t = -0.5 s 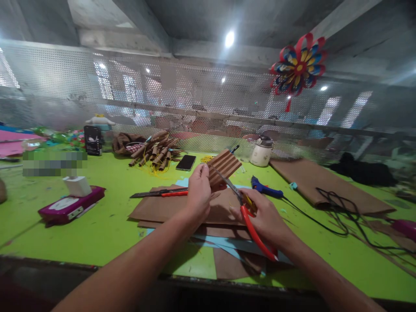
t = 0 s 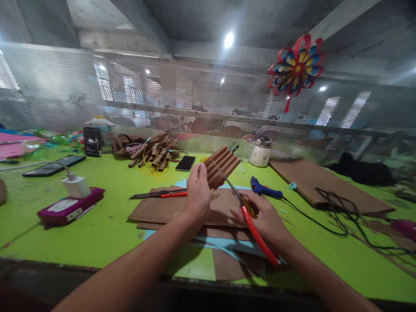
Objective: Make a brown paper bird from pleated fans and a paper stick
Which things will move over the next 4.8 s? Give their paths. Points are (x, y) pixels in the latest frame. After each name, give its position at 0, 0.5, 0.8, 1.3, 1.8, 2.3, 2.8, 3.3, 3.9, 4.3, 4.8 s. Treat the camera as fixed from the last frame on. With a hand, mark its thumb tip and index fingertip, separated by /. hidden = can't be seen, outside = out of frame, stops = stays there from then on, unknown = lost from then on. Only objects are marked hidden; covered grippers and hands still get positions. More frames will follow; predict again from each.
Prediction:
scissors with red and yellow handles: (244, 208) (248, 207) (248, 207) (250, 206) (252, 205) (257, 202) (258, 203) (258, 204) (263, 202) stops
small pleated brown paper piece: (222, 167) (221, 165) (221, 165) (221, 165) (227, 166) (230, 169) (230, 169) (230, 169) (237, 175) stops
right hand: (236, 211)/(235, 195) (236, 209)/(236, 195) (237, 208)/(235, 197) (238, 206)/(234, 200) (238, 204)/(236, 198) (244, 203)/(238, 194) unknown

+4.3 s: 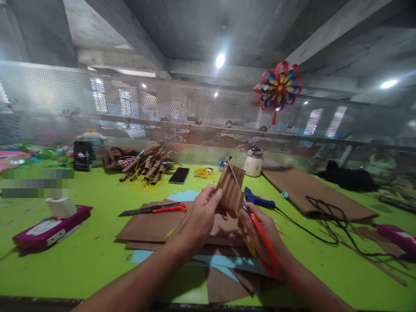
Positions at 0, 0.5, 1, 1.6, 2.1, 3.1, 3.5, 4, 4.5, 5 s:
scissors with red and yellow handles: (251, 216) (252, 216) (252, 216) (255, 212) (269, 209) (299, 231) stops
small pleated brown paper piece: (230, 189) (229, 190) (228, 191) (227, 192) (225, 190) (226, 194) (231, 200) (232, 200) (232, 194) (232, 196)
left hand: (224, 191)/(226, 198) (223, 191)/(225, 198) (221, 191)/(223, 199) (221, 190)/(224, 197) (221, 190)/(220, 194) (222, 192)/(225, 198) (228, 199)/(225, 202) (230, 200)/(224, 204) (231, 198)/(226, 207) (234, 202)/(228, 204)
right hand: (240, 212)/(236, 217) (240, 213)/(236, 211) (240, 214)/(236, 212) (242, 212)/(240, 207) (261, 210)/(263, 202) (227, 202)/(224, 203) (234, 207)/(230, 207) (233, 207)/(230, 208) (233, 202)/(235, 205) (231, 204)/(232, 208)

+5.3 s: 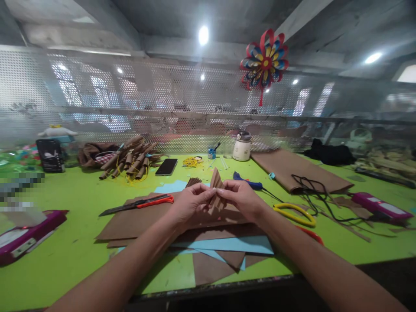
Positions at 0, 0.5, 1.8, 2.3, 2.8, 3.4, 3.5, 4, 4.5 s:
small pleated brown paper piece: (216, 185) (216, 187) (217, 183) (216, 185) (217, 184) (215, 184) (215, 184) (226, 184) (226, 183)
left hand: (216, 190)/(211, 196) (218, 195)/(216, 202) (213, 194)/(215, 203) (215, 196)/(219, 203) (214, 196)/(216, 201) (217, 197)/(221, 203) (217, 198)/(221, 201) (216, 199)/(222, 199) (217, 199)/(217, 207)
right hand: (217, 192)/(217, 195) (215, 192)/(220, 197) (218, 188)/(218, 196) (216, 191)/(221, 200) (218, 190)/(220, 193) (215, 194)/(219, 200) (215, 194)/(219, 200) (217, 196)/(217, 194) (222, 184)/(224, 187)

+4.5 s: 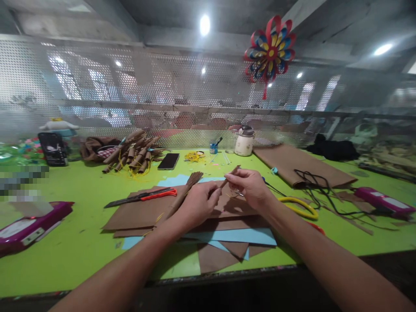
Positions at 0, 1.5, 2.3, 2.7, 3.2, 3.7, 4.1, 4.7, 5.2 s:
small pleated brown paper piece: (229, 176) (227, 177) (217, 186) (221, 178) (223, 175) (223, 175) (222, 181) (221, 189) (231, 193)
blue hot glue gun: (260, 179) (260, 179) (260, 179) (260, 179) (260, 179) (260, 179) (260, 179) (260, 179) (251, 177)
brown paper stick with fan tail: (181, 196) (181, 196) (181, 196) (181, 196) (181, 196) (179, 198) (178, 199) (176, 182) (202, 168)
left hand: (220, 191)/(220, 200) (219, 187)/(219, 194) (215, 188)/(213, 198) (213, 188)/(211, 197) (212, 187)/(208, 194) (202, 170)/(200, 181) (187, 180)/(178, 190) (179, 186)/(170, 191) (205, 171)/(202, 172)
right hand: (226, 177)/(227, 180) (220, 184)/(217, 186) (219, 190)/(214, 191) (216, 187)/(215, 184) (217, 180)/(218, 191) (222, 182)/(225, 190) (222, 186)/(227, 195) (217, 192)/(227, 203) (231, 174)/(236, 184)

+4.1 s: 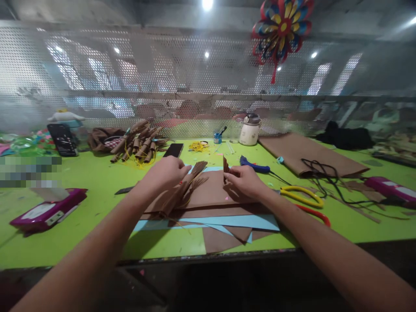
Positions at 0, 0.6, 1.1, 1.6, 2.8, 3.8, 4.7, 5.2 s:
small pleated brown paper piece: (226, 169) (224, 176) (230, 188) stops
blue hot glue gun: (252, 166) (252, 166) (249, 165) (247, 165) (257, 145) (231, 166) (232, 162) (232, 161)
brown paper stick with fan tail: (182, 186) (179, 171) (204, 156) (207, 164) (201, 148) (208, 153) stops
left hand: (191, 169)/(182, 179) (183, 175)/(174, 179) (209, 160)/(205, 161) (213, 169)/(210, 173) (207, 163)/(202, 153) (206, 172)/(200, 171) (208, 173)/(204, 171) (208, 173)/(204, 173)
right hand: (225, 175)/(231, 183) (220, 181)/(230, 191) (235, 162)/(239, 173) (246, 153)/(244, 160) (258, 154)/(251, 159) (233, 175)/(231, 178) (235, 172)/(238, 178) (234, 171)/(233, 175)

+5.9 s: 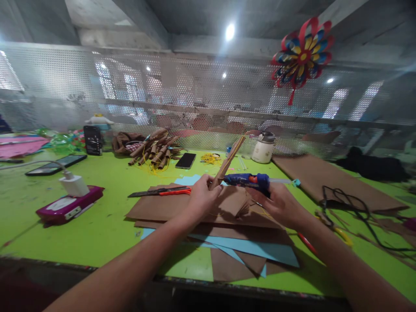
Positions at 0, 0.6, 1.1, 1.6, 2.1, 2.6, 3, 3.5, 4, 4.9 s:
small pleated brown paper piece: (244, 207) (244, 207) (244, 207) (244, 207) (244, 207) (250, 204) (209, 193) (221, 188) (236, 182) (246, 175)
blue hot glue gun: (252, 181) (253, 180) (271, 167) (274, 188) (278, 190) (285, 194) stops
brown paper stick with fan tail: (225, 167) (225, 167) (222, 164) (222, 166) (224, 171) (207, 161) (207, 159) (210, 159) (219, 166) (226, 157)
left hand: (220, 188)/(217, 186) (222, 187)/(218, 186) (222, 183)/(217, 184) (223, 184)/(220, 184) (229, 186)/(224, 183) (212, 175)/(209, 171) (212, 176)/(209, 172) (214, 178)/(210, 175) (225, 185)/(220, 178) (227, 184)/(222, 174)
right hand: (250, 191)/(253, 197) (251, 190)/(253, 196) (265, 175)/(265, 177) (280, 190)/(277, 183) (260, 188)/(256, 188) (248, 189)/(245, 192) (213, 197)/(207, 194) (227, 188)/(223, 190) (237, 180)/(231, 175) (227, 178)/(228, 182)

